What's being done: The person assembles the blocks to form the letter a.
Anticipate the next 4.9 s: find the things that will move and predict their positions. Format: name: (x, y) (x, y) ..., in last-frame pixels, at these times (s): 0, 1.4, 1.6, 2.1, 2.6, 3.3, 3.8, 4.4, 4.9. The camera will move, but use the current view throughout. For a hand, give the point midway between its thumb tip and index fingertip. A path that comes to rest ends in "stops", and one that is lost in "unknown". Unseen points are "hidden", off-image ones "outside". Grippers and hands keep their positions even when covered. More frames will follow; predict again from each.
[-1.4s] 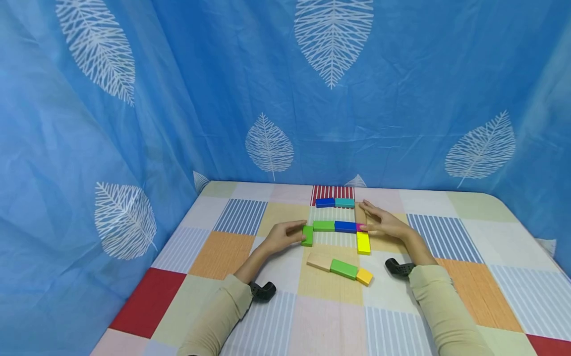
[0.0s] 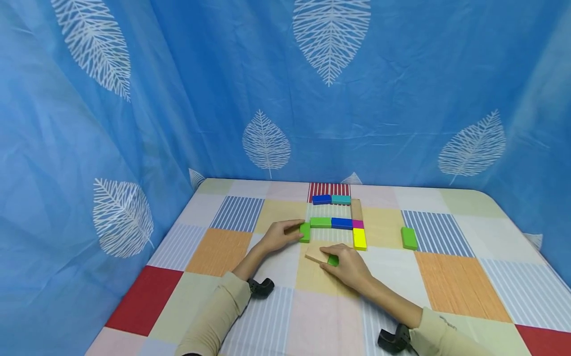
green rectangular block: (334, 261) (334, 261) (334, 261) (334, 261) (334, 261) (334, 261) (346, 268) stops
right hand: (322, 258) (317, 256) (316, 256) (317, 255) (317, 257) (322, 255) (342, 268) stops

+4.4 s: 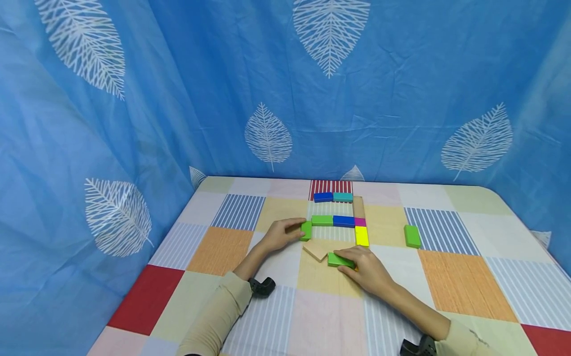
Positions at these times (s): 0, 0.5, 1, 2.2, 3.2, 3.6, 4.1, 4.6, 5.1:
small orange-yellow square block: hidden hidden (362, 268) (359, 253) stops
green rectangular block: (412, 235) (412, 235) (412, 235) (412, 235) (412, 235) (412, 235) (412, 235) (412, 235) (386, 261)
right hand: (339, 261) (338, 260) (363, 266) (364, 257) (368, 255) (399, 232) (413, 227) (412, 233) (385, 260)

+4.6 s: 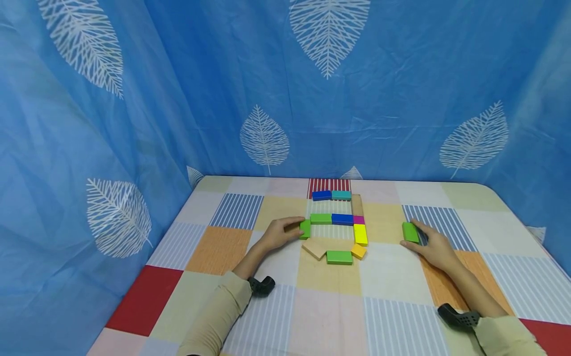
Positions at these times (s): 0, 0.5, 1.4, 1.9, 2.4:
green rectangular block: (410, 232) (385, 258) (384, 256) stops
right hand: (411, 231) (384, 258) stops

